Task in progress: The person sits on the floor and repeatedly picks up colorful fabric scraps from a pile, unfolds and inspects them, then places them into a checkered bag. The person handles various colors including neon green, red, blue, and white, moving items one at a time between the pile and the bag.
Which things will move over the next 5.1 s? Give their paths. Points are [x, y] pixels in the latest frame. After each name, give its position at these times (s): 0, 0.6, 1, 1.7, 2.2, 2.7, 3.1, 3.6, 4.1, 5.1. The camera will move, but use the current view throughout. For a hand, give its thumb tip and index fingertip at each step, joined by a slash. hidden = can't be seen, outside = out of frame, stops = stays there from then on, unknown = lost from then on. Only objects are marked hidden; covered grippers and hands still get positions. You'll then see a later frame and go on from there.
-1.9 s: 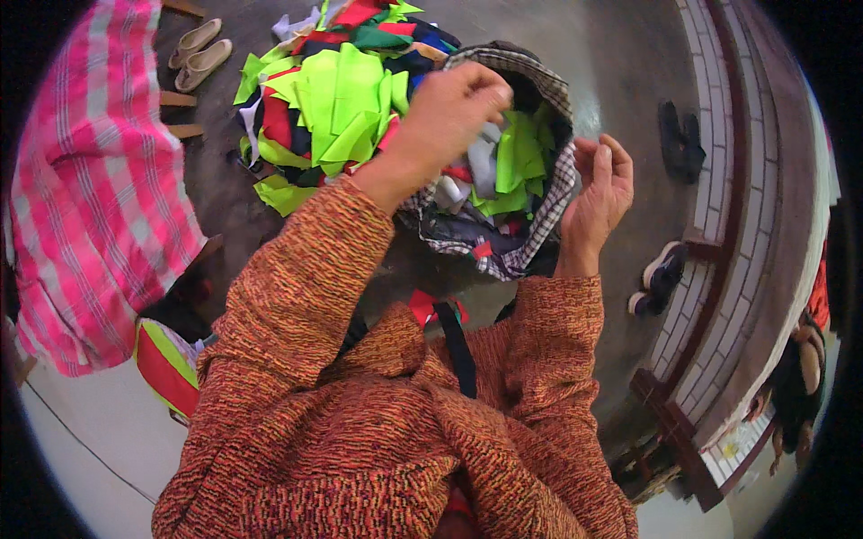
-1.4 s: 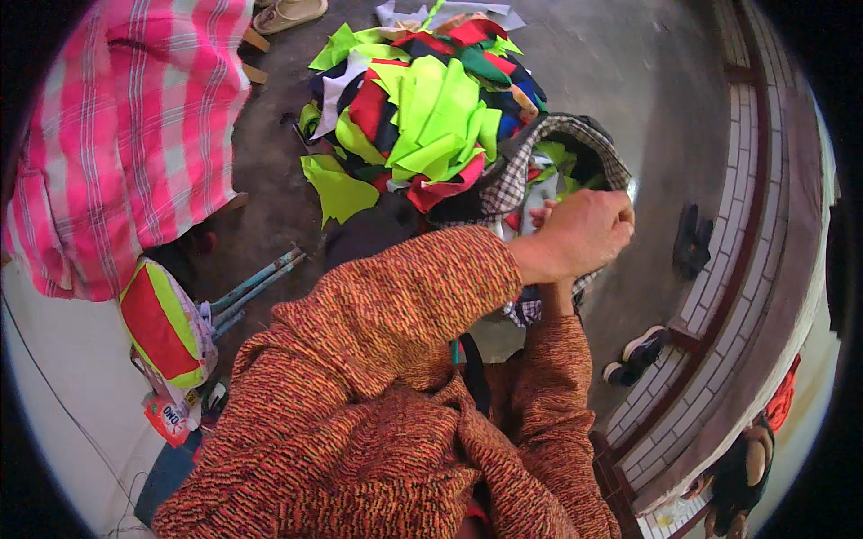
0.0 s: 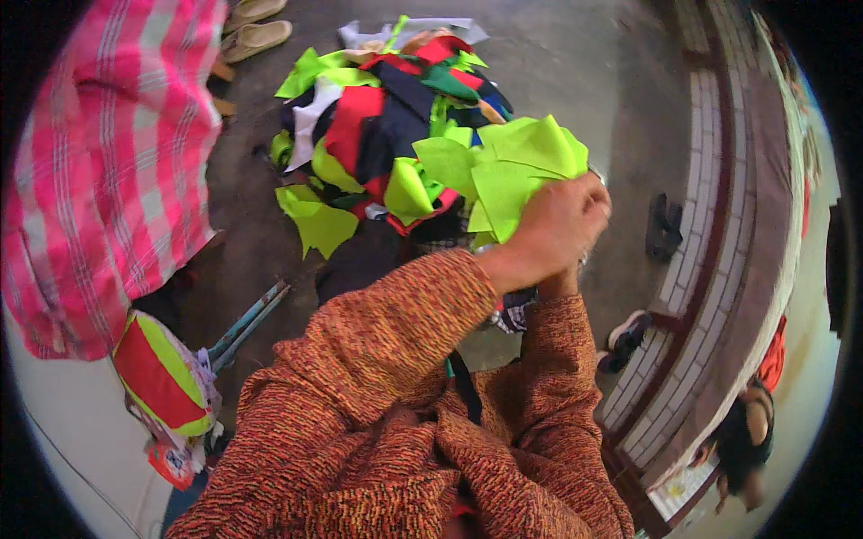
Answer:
bunch of neon green fabric scraps: [519, 168] [594, 267] [585, 278] [590, 220] [575, 248] [577, 256] [577, 245] [585, 262] [587, 255] [590, 241]
left hand: [603, 207]/[599, 202] [594, 221]/[590, 193] [592, 256]/[598, 243] [593, 242]/[597, 218] [594, 259]/[598, 237] [607, 225]/[608, 234] [599, 222]/[601, 220] [605, 247]/[603, 230] [599, 246]/[600, 231] [586, 217]/[586, 202]
right hand: [547, 203]/[559, 170] [630, 266]/[610, 235] [625, 266]/[607, 245] [590, 259]/[604, 228] [583, 261]/[610, 235] [647, 269]/[652, 254] [658, 282]/[661, 269] [636, 271]/[642, 261] [626, 257]/[629, 245] [630, 255]/[636, 246]

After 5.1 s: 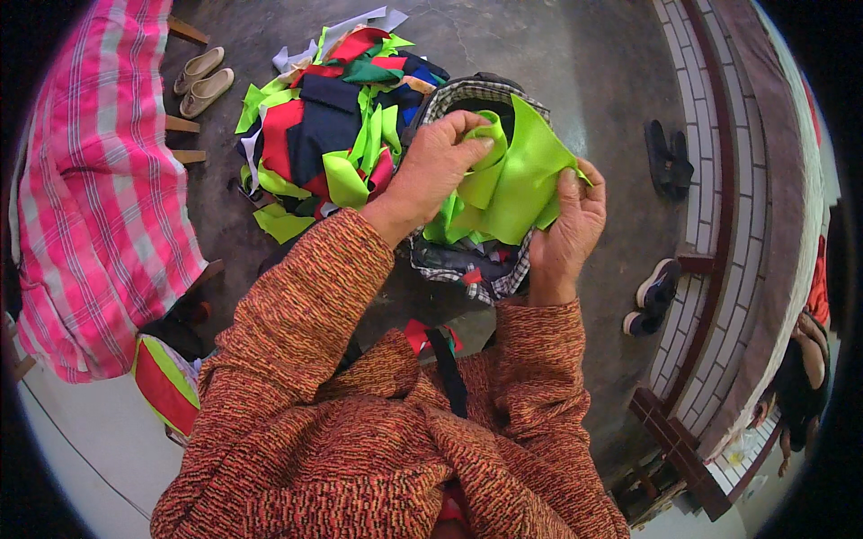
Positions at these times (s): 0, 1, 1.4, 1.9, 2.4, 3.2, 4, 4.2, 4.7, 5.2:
bunch of neon green fabric scraps: [519, 172] [414, 136] [414, 136] [414, 136] [414, 136] [414, 136] hidden hidden hidden hidden
large red fabric scrap: [280, 135] [280, 135] [280, 135] [280, 135] [300, 154] [559, 188] [534, 157] [519, 137] [499, 129] [508, 146]
dark navy fabric scrap: [328, 121] [328, 121] [328, 121] [329, 111] [377, 173] [498, 206] [559, 199] [566, 194] [569, 207] [570, 209]
left hand: [489, 143]/[492, 129] [482, 146]/[480, 137] [496, 147]/[495, 141] [461, 122]/[458, 120] [447, 119]/[447, 109] [524, 174]/[524, 147] [520, 151]/[531, 145] [485, 110]/[514, 107] [446, 78]/[489, 82] [459, 82]/[508, 93]
right hand: [567, 172]/[575, 160] [559, 174]/[566, 163] [409, 191]/[409, 180] [331, 169]/[307, 159] [362, 159]/[357, 163] [589, 204]/[573, 172] [621, 200]/[607, 194] [637, 203]/[620, 187] [616, 201]/[609, 183] [616, 189]/[595, 167]

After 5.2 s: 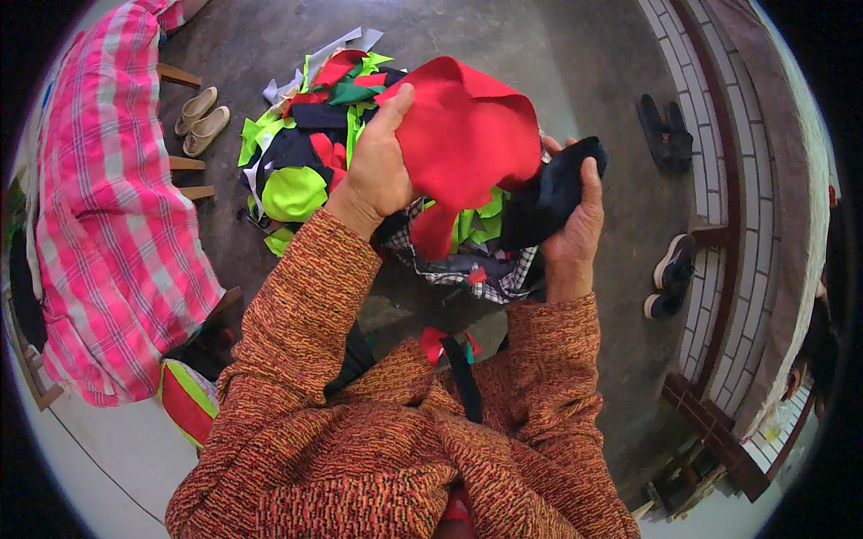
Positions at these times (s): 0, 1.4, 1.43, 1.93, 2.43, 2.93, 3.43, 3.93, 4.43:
large red fabric scrap: [461, 137] [448, 153] [448, 150] [458, 149] [481, 163] [457, 126] stops
dark navy fabric scrap: [553, 193] [545, 191] [546, 191] [548, 186] [572, 184] [551, 175] [507, 181] [488, 171] [411, 193]
left hand: [408, 87]/[459, 88] [443, 127]/[439, 107] [442, 128]/[435, 107] [430, 142]/[433, 93] [431, 158]/[441, 113] [451, 157]/[449, 119] [484, 178]/[491, 161] [466, 129]/[470, 133] [467, 150]/[460, 141]
right hand: [591, 162]/[568, 144] [622, 175]/[608, 155] [624, 176]/[611, 155] [620, 174]/[596, 154] [644, 181]/[622, 160] [632, 171]/[606, 147] [594, 155]/[557, 125] [551, 154]/[555, 127] [489, 163]/[490, 145]

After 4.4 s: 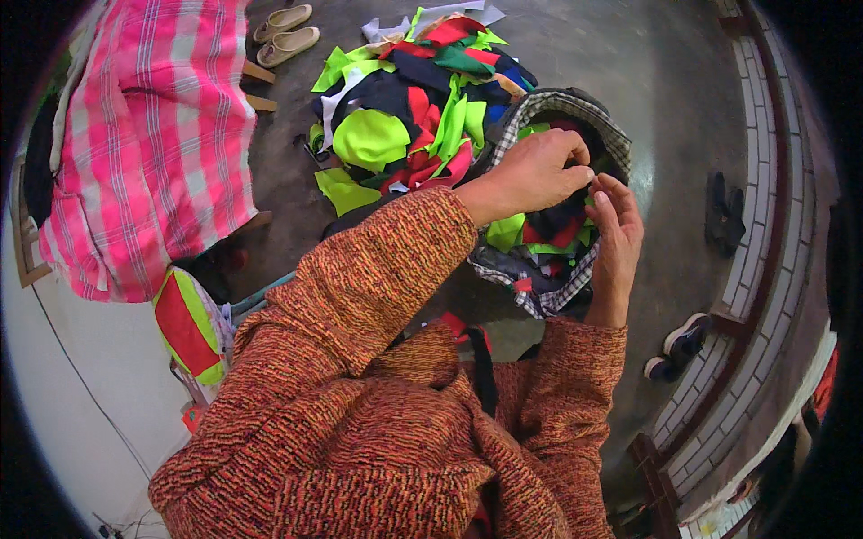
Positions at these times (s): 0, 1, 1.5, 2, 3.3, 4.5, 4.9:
bunch of green, red and dark fabric scraps: [369, 139] [369, 139] [386, 126] [383, 131] [594, 177] [621, 172] [599, 161]
beige fabric scrap: hidden hidden hidden hidden [619, 227] [638, 194] [627, 182]
white fabric scrap: hidden hidden hidden hidden [661, 266] [667, 234] [654, 233]
left hand: [588, 173]/[581, 160] [367, 131]/[363, 127] [376, 107]/[359, 93] [376, 120]/[358, 114] [548, 113]/[563, 116] [603, 216]/[593, 129] [577, 143]/[585, 154]
right hand: [599, 193]/[602, 175] [595, 193]/[594, 180] [585, 196]/[584, 182] [577, 193]/[575, 183] [663, 261]/[636, 208] [665, 227]/[639, 175] [639, 206]/[629, 174]

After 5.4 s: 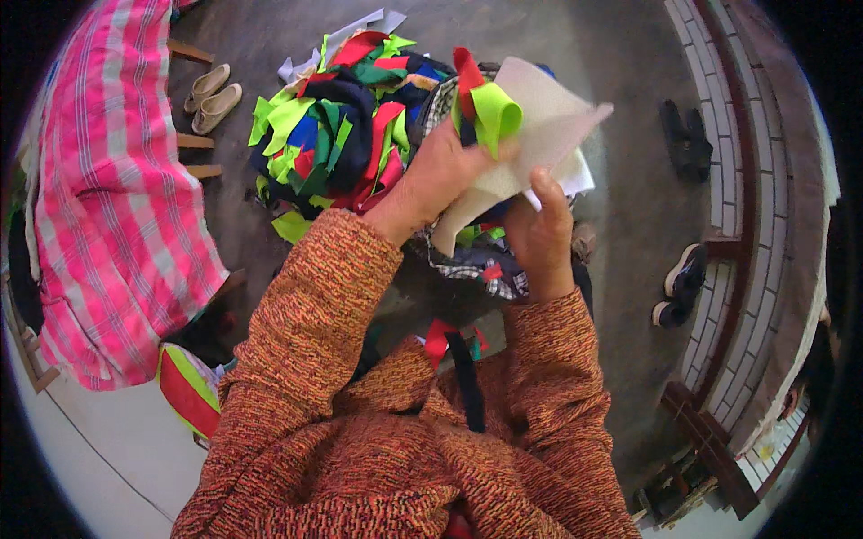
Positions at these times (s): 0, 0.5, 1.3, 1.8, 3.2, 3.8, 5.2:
bunch of green, red and dark fabric scraps: [485, 108] [459, 92] [476, 105] [474, 92] hidden [435, 64] [472, 198]
beige fabric scrap: [537, 132] [533, 130] [523, 133] [512, 121] [448, 155] [481, 132] [491, 95]
white fabric scrap: [573, 175] [592, 152] [577, 139] [568, 136] [605, 153] [531, 141] [569, 207]
blue fabric scrap: [521, 208] [526, 201] [516, 198] [503, 183] [486, 84] [508, 97] hidden
left hand: [520, 148]/[507, 124] [460, 95]/[475, 94] [534, 177]/[529, 139] [515, 156]/[518, 150] [437, 76]/[465, 78] [503, 151]/[520, 126] [495, 106]/[513, 104]
right hand: [539, 169]/[520, 133] [558, 151]/[555, 126] [535, 155]/[535, 135] [535, 151]/[543, 125] [574, 158]/[665, 167] [520, 164]/[531, 133] [498, 169]/[506, 131]

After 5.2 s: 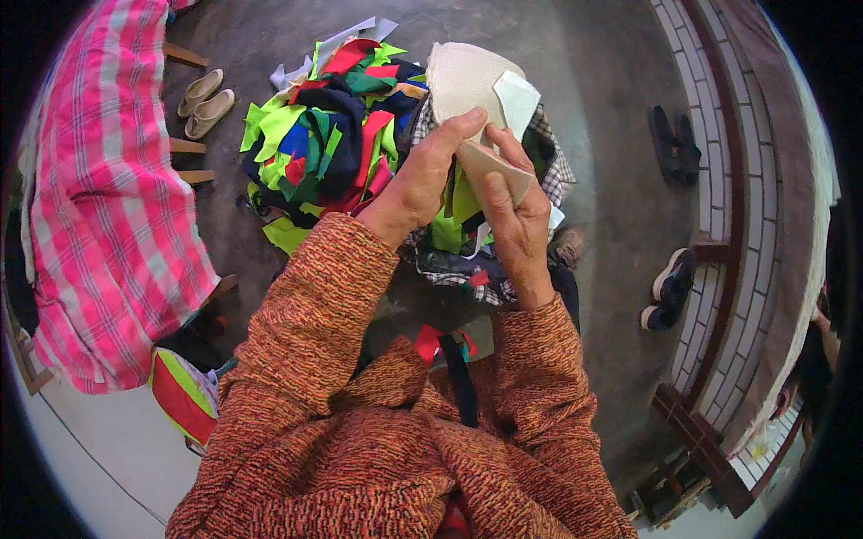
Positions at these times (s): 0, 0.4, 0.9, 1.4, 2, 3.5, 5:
bunch of green, red and dark fabric scraps: [456, 209] [463, 121] [462, 116] [522, 142] [459, 121] [473, 171] [473, 171]
beige fabric scrap: [475, 108] [542, 138] [509, 176] hidden hidden hidden hidden
pointed neon green fabric scrap: hidden [464, 121] [463, 113] [549, 151] [559, 153] [439, 204] [439, 204]
left hand: [478, 119]/[496, 117] [461, 144]/[471, 107] [459, 130]/[460, 82] [521, 188]/[513, 130] [440, 92]/[461, 92] [492, 134]/[499, 128] [306, 128]/[299, 127]
right hand: [481, 180]/[489, 143] [594, 167]/[559, 145] [531, 162]/[550, 129] [543, 161]/[530, 144] [586, 162]/[590, 143] [574, 159]/[574, 148] [548, 159]/[545, 155]

